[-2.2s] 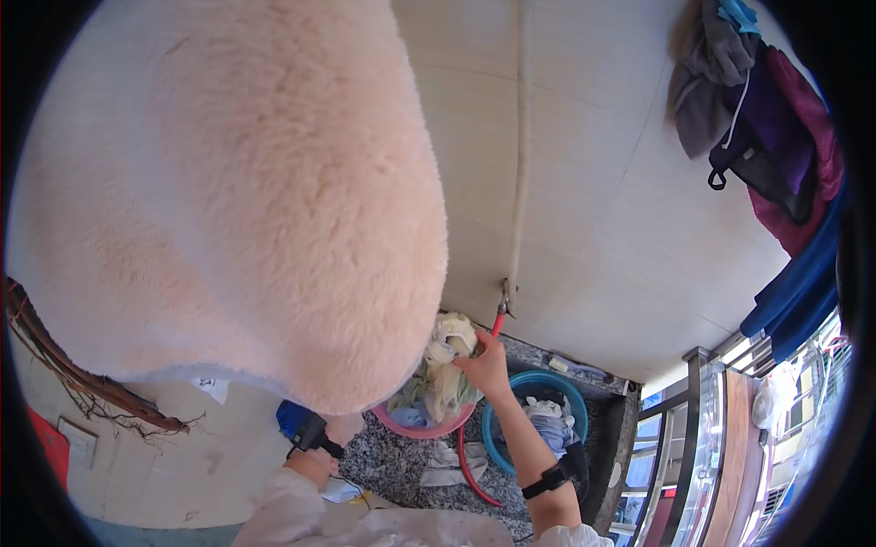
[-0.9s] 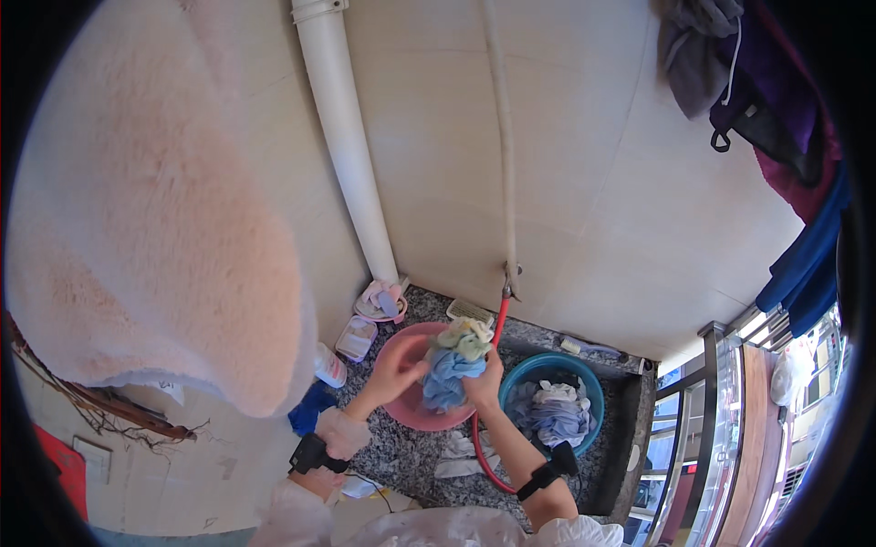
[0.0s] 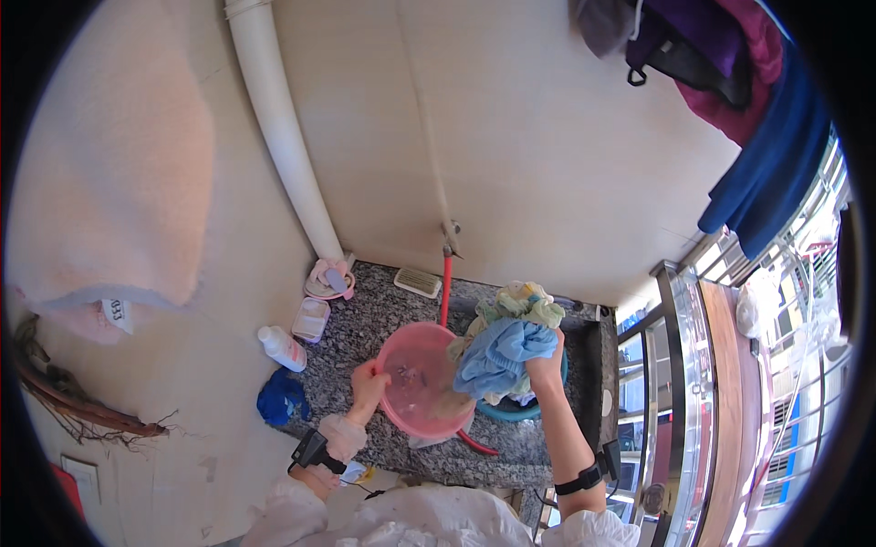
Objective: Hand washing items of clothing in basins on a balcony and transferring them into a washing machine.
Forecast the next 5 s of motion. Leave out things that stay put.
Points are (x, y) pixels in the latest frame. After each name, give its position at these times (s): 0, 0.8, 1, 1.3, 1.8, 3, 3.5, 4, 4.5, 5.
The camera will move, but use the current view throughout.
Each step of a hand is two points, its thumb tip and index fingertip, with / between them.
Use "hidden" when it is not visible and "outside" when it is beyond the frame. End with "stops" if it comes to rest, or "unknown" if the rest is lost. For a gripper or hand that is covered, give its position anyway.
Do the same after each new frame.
pink plastic basin: (424, 380) (441, 391) (436, 383) (395, 363) (385, 344) (378, 341) stops
bundle of pastel blue and cream clothes: (504, 349) (543, 354) (530, 340) (478, 300) (354, 266) (374, 330) (381, 333) stops
grey-blue garment: (523, 378) (523, 378) (523, 378) (523, 378) (523, 378) (523, 378) (513, 373) (508, 336) (484, 373) (488, 363)
left hand: (386, 378)/(384, 376) (454, 391)/(441, 395) (443, 380)/(433, 383) (396, 360)/(387, 366) (332, 346)/(337, 357) (375, 339)/(373, 317) (378, 337)/(368, 318) (480, 358)/(477, 334) (470, 383)/(470, 365) (480, 380)/(477, 357)
right hand: (522, 329)/(523, 314) (565, 330)/(564, 319) (549, 310)/(548, 300) (488, 267)/(487, 248) (363, 233)/(366, 216) (398, 342)/(398, 335) (526, 374)/(524, 358) (520, 320)/(517, 312) (481, 387)/(472, 377) (487, 365)/(483, 358)

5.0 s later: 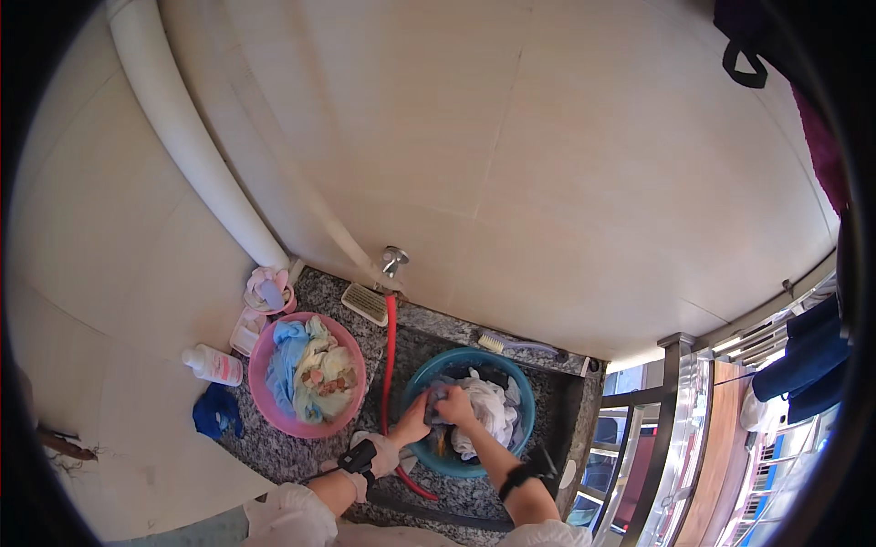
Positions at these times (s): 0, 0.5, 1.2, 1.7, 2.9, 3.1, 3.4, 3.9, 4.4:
grey-blue garment: (438, 403) (452, 395) (426, 416) (363, 398) (275, 391) stops
white garment: (489, 410) (489, 410) (489, 410) (471, 411) (444, 417) (459, 416) (459, 406) (517, 385) (511, 407)
left hand: (429, 417)/(429, 390) (433, 408)/(445, 382) (429, 393)/(438, 392) (363, 367)/(358, 359) (431, 417)/(437, 398) (437, 411)/(441, 403) (405, 405)/(407, 399) (482, 412)/(478, 376) (479, 391)/(499, 378)
right hand: (439, 403)/(436, 393) (480, 396)/(467, 387) (435, 410)/(435, 399) (469, 419)/(490, 397) (454, 428)/(454, 403) (475, 429)/(473, 413) (517, 397)/(515, 393) (564, 362)/(559, 372) (539, 404)/(531, 412)

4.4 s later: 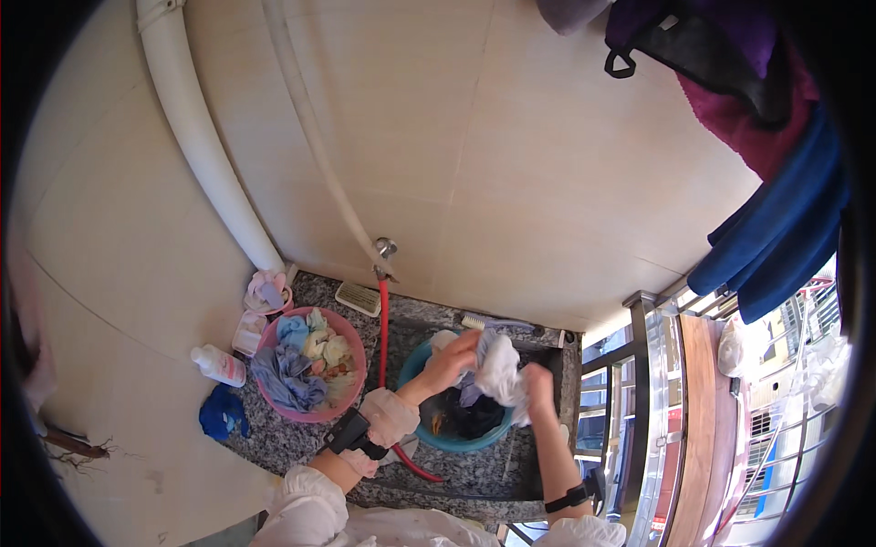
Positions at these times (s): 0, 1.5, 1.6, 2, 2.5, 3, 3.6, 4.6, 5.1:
white garment: (498, 369) (436, 377) (435, 374) (438, 375) (435, 391) (432, 394) (424, 396) (433, 387) (432, 391)
left hand: (469, 354)/(484, 342) (400, 431)/(408, 419) (399, 429)/(406, 418) (410, 430)/(411, 420) (424, 443)/(428, 438) (443, 444)/(442, 435) (437, 443)/(436, 439) (430, 385)/(446, 388) (424, 402)/(430, 403)
right hand: (523, 370)/(517, 378) (486, 392)/(485, 389) (488, 386)/(487, 382) (488, 388)/(485, 386) (444, 412)/(448, 399) (480, 406)/(481, 402) (427, 386)/(431, 381) (434, 375)/(439, 375) (431, 392)/(432, 395)

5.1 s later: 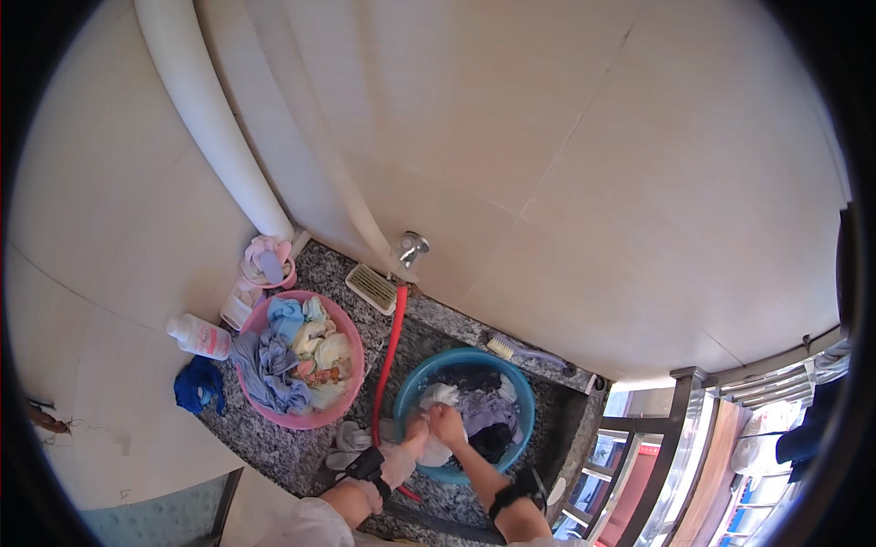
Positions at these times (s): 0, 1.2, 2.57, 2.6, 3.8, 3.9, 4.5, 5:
white garment: (433, 425) (430, 423) (427, 421) (432, 423) (461, 404) (460, 402) (428, 411) (285, 363)
black garment with grey lining: (489, 439) (489, 439) (489, 439) (489, 439) (489, 439) (489, 439) (489, 439) (470, 439)
left hand: (423, 411)/(429, 412) (417, 405)/(423, 401) (423, 426)/(426, 404) (423, 429)/(424, 405) (456, 416)/(470, 392) (443, 394)/(448, 379) (424, 389)/(429, 384) (270, 329)/(273, 314)
right hand: (433, 406)/(433, 407) (438, 385)/(444, 385) (439, 406)/(444, 402) (446, 405)/(450, 403) (484, 408)/(484, 391) (498, 411)/(495, 394) (440, 443)/(449, 417) (461, 435)/(493, 417)

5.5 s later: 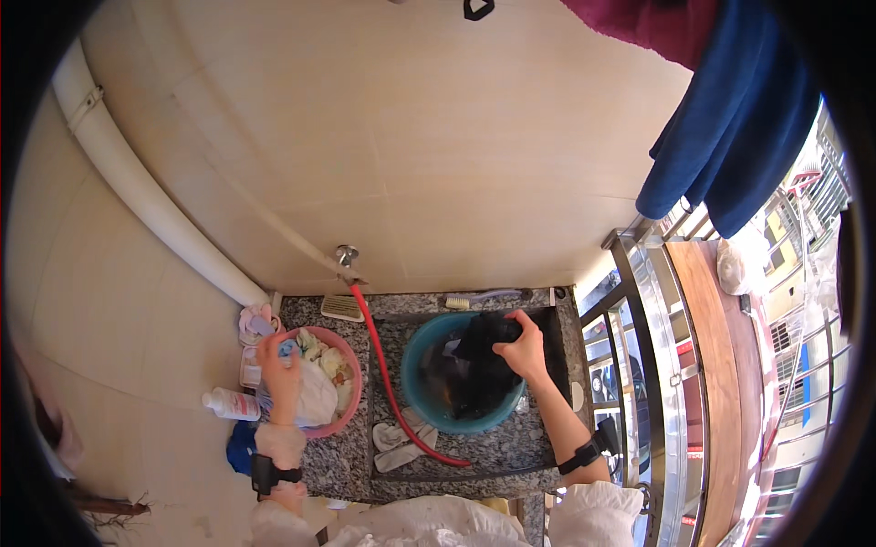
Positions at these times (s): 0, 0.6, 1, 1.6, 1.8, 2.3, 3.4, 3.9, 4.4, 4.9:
black garment with grey lining: (483, 360) (463, 372) (469, 392) (455, 380) (449, 375) (435, 394) (440, 383) (443, 382) (447, 387) (439, 389)
white rectangular scrub brush: (342, 308) (342, 308) (342, 308) (342, 308) (342, 308) (343, 306) (461, 378) (441, 388) (465, 359) (453, 353)
left hand: (297, 352)/(287, 338) (434, 367)/(429, 361) (449, 403)/(440, 388) (442, 365)/(434, 360) (457, 398)/(447, 384) (453, 428)/(439, 401) (448, 414)/(444, 412) (429, 419)/(425, 423) (434, 418)/(429, 423) (414, 417)/(415, 419)
right hand: (496, 345)/(506, 321) (473, 372)/(475, 347) (482, 385)/(485, 368) (490, 366)/(498, 357) (482, 363)/(479, 358) (352, 322)/(337, 298) (452, 389)/(456, 365) (445, 392)/(443, 372) (457, 373)/(462, 352) (442, 370)/(449, 349)

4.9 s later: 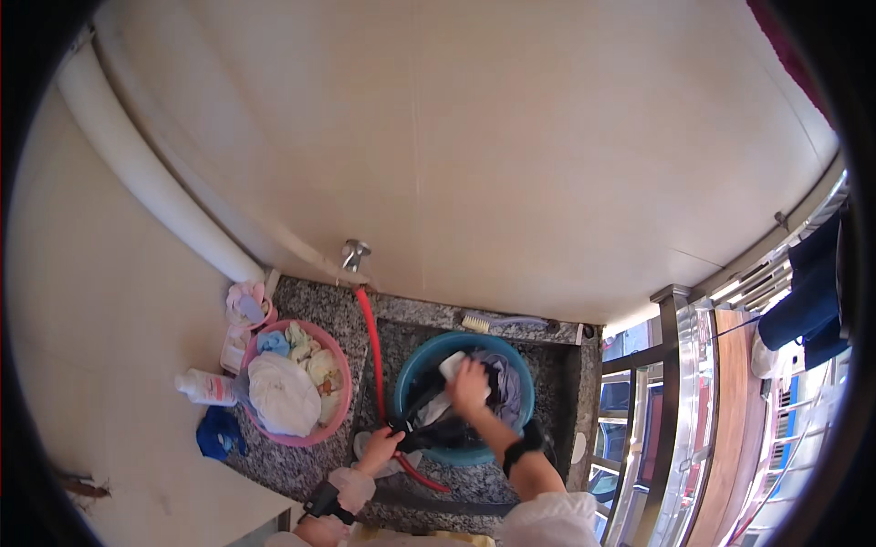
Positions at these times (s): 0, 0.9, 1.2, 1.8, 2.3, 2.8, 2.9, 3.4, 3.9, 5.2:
black garment with grey lining: (438, 409) (448, 399) (442, 406) (452, 402) (458, 400) (460, 402) (449, 404) (443, 418) stops
white rectangular scrub brush: (461, 372) (417, 417) (464, 388) (449, 412) (472, 397) (432, 403) (431, 399) (467, 391) (484, 395) (434, 411)
left hand: (405, 432)/(405, 434) (402, 431)/(404, 432) (404, 430)/(402, 430) (410, 428)/(412, 428) (449, 416)/(442, 388) (411, 449)/(413, 433) (408, 451)/(413, 438) (406, 454)/(409, 449) (406, 456)/(406, 452) (421, 438)/(409, 422)
right hand: (445, 388)/(458, 367) (422, 419)/(435, 395) (451, 401)/(465, 382) (451, 421)/(462, 403) (470, 398)/(486, 390) (438, 411)/(453, 392) (439, 407)/(448, 388) (451, 402)/(466, 384) (466, 405)/(481, 390) (433, 422)/(443, 400)

